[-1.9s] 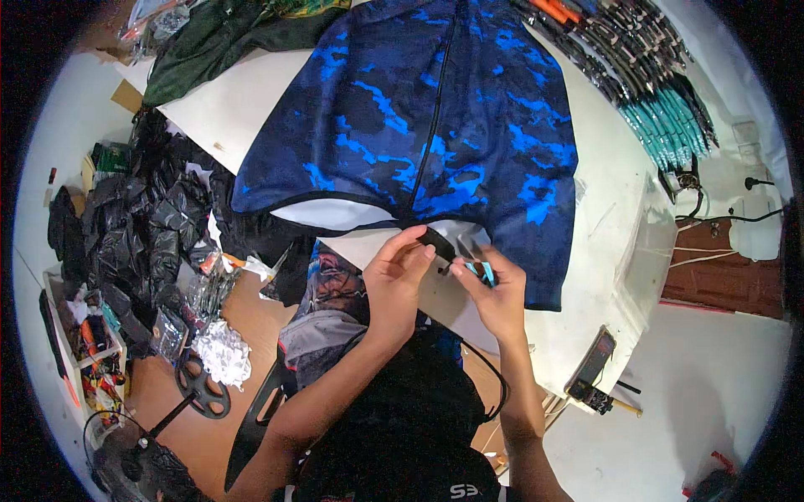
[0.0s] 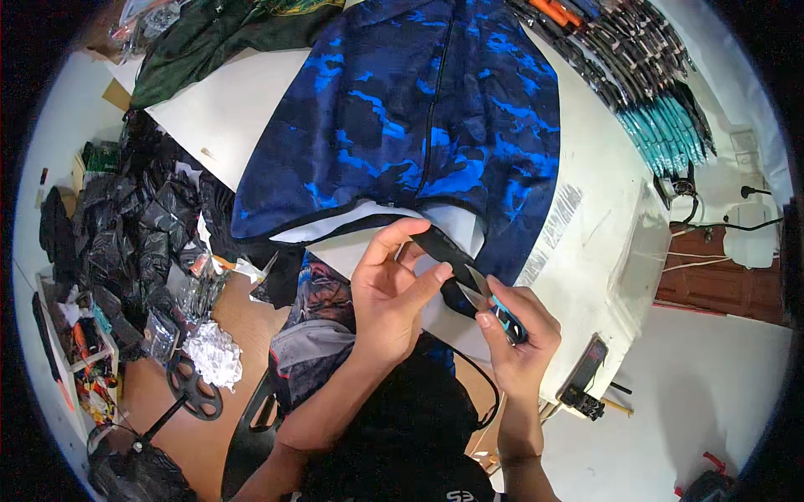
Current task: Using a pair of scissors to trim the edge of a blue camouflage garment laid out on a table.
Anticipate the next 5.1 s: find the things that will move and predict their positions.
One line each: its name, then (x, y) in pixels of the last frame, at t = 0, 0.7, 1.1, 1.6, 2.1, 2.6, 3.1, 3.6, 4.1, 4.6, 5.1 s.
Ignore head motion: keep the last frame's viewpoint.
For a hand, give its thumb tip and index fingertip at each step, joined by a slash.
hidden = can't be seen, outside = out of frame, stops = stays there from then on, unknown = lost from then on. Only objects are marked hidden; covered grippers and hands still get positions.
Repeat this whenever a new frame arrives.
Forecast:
blue camouflage zip jacket: (417, 123) (416, 128) (419, 130) (425, 135) (427, 137) (431, 137) (431, 139) (431, 141) (431, 145) (434, 147) (436, 151)
left hand: (449, 276)/(425, 222) (455, 283)/(439, 232) (457, 290)/(450, 242) (465, 296)/(455, 251) (470, 297)/(456, 240) (456, 289)/(449, 257) (459, 292)/(448, 254) (469, 301)/(447, 254) (471, 306)/(448, 255) (474, 308)/(452, 263) (477, 312)/(455, 270)

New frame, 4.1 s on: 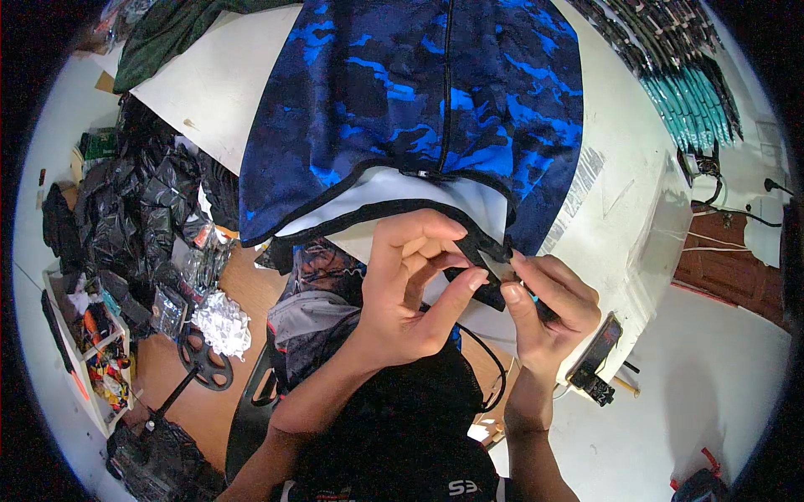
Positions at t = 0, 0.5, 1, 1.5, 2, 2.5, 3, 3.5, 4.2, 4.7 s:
blue camouflage zip jacket: (430, 90) (433, 93) (435, 98) (438, 101) (430, 107) (422, 101) (431, 88) (432, 85) (430, 91) (425, 101)
teal-handled thread snips: (516, 280) (518, 280) (519, 283) (522, 283) (510, 319) (503, 315) (483, 343) (507, 342) (511, 316) (512, 323)
left hand: (478, 286)/(450, 226) (481, 288)/(454, 235) (485, 293)/(457, 244) (484, 293)/(458, 243) (444, 273)/(405, 192) (385, 234)/(372, 195) (429, 287)/(395, 194) (452, 275)/(382, 144) (464, 291)/(392, 148) (460, 293)/(392, 150)
right hand: (497, 284)/(514, 254) (498, 285)/(514, 257) (498, 288)/(515, 259) (496, 293)/(521, 254) (484, 303)/(496, 286) (491, 296)/(502, 279) (471, 322)/(479, 303) (465, 357)/(493, 299) (492, 326)/(509, 274) (494, 331)/(508, 279)

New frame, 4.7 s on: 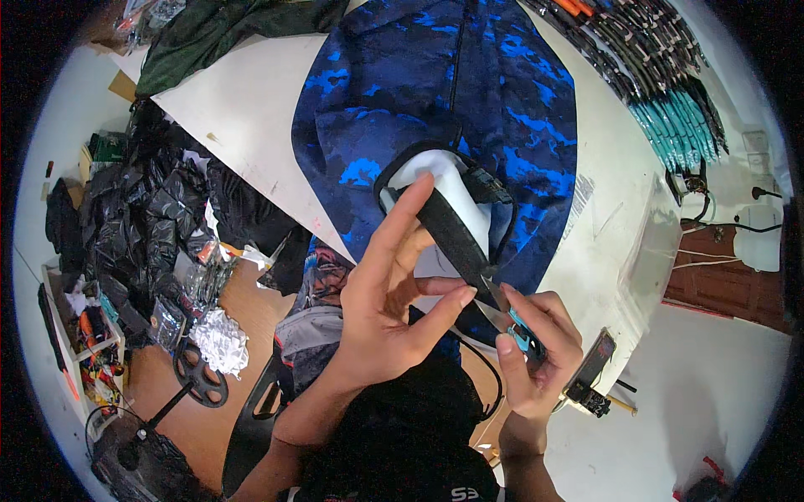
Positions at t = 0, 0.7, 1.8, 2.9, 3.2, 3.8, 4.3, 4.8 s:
blue camouflage zip jacket: (442, 136) (443, 140) (447, 143) (455, 148) stops
teal-handled thread snips: (513, 326) (516, 326) (518, 308) (521, 311) stops
left hand: (468, 298)/(416, 175) (473, 298)/(437, 184) (482, 306)/(463, 203) (492, 317)/(479, 218) (493, 319)/(472, 223) (476, 290)/(471, 227) (485, 298)/(487, 235) (488, 304)/(484, 235)
right hand: (497, 334)/(509, 287) (495, 333)/(513, 284) (499, 317)/(517, 283) (501, 321)/(522, 291) (504, 326)/(526, 291) (498, 323)/(517, 284) (500, 326)/(520, 286) (499, 328)/(524, 283)

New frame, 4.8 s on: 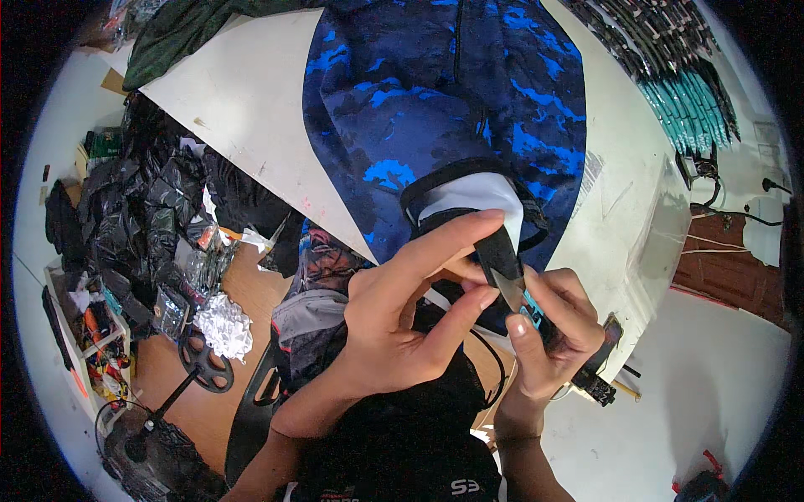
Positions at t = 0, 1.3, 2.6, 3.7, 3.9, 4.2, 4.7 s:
blue camouflage zip jacket: (451, 119) (460, 120) (465, 127) (467, 124) (466, 121) (467, 120) (453, 98)
teal-handled thread snips: (524, 302) (527, 306) (535, 309) (535, 307) (539, 306) (535, 318) (534, 338)
left hand: (486, 291)/(480, 214) (483, 299)/(500, 212) (493, 310)/(506, 216) (491, 320)/(479, 212) (485, 318)/(455, 194) (497, 322)/(478, 206) (434, 245)/(380, 150)
right hand: (499, 317)/(527, 268) (504, 322)/(530, 272) (510, 319)/(539, 276) (515, 322)/(539, 281) (511, 329)/(544, 272) (483, 317)/(512, 294) (500, 326)/(522, 324)

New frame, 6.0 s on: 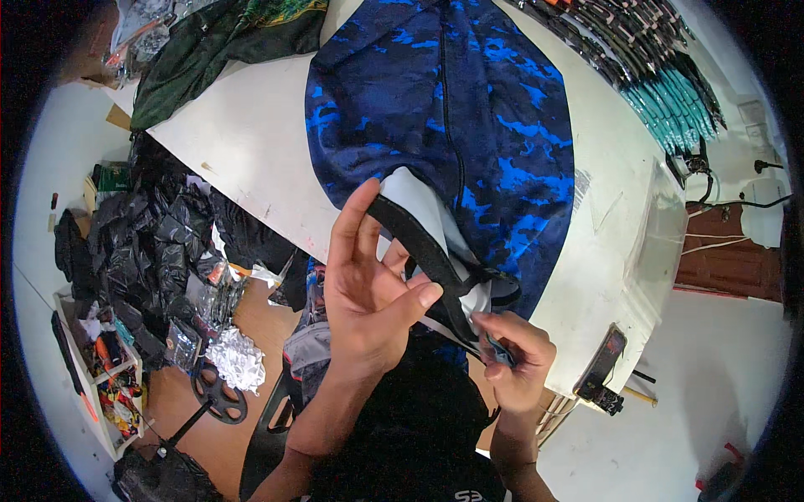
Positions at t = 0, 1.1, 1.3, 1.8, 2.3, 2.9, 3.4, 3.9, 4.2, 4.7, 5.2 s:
blue camouflage zip jacket: (450, 141) (449, 152) (450, 154) (450, 156) (450, 158) (453, 159) (453, 162) stops
teal-handled thread snips: (498, 350) (493, 347) (493, 348) (495, 350) (494, 348) (501, 342) (506, 335) (508, 336) (508, 337) (510, 337) (510, 326)
left hand: (438, 288)/(369, 181) (448, 303)/(372, 178) (445, 305)/(368, 179) (447, 308)/(369, 180) (447, 308)/(368, 179) (463, 313)/(386, 182) (468, 319)/(388, 190) (467, 320)/(391, 195) (466, 312)/(397, 196) (475, 321)/(401, 196) (476, 311)/(416, 191)
right hand: (468, 376)/(479, 313) (463, 370)/(482, 309) (463, 372)/(484, 311) (461, 376)/(484, 313) (464, 372)/(487, 312) (469, 366)/(492, 305) (471, 357)/(501, 305) (473, 356)/(503, 311) (475, 355)/(501, 311) (487, 355)/(506, 310) (518, 344)/(495, 311)

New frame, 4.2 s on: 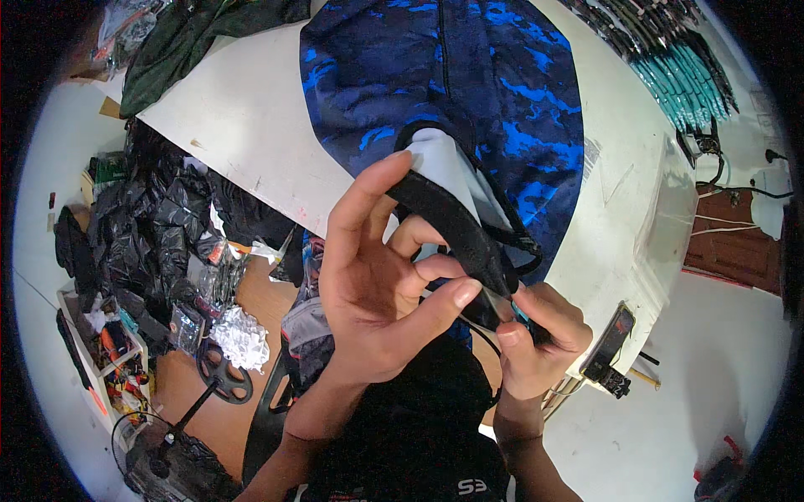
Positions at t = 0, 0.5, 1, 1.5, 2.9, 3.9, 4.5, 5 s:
teal-handled thread snips: (515, 314) (517, 314) (517, 301) (514, 295) (498, 263) (495, 302) (494, 284) (506, 289)
left hand: (468, 285)/(386, 153) (477, 295)/(391, 153) (479, 284)/(408, 147) (476, 267)/(418, 154) (450, 262)/(456, 202) (449, 254)/(449, 200) (466, 257)/(458, 190) (479, 268)/(478, 201)
right hand: (478, 334)/(507, 285) (491, 334)/(512, 283) (526, 322)/(500, 284) (526, 315)/(503, 284) (524, 253)/(481, 242) (489, 320)/(495, 288) (485, 310)/(496, 274) (493, 308)/(506, 268)

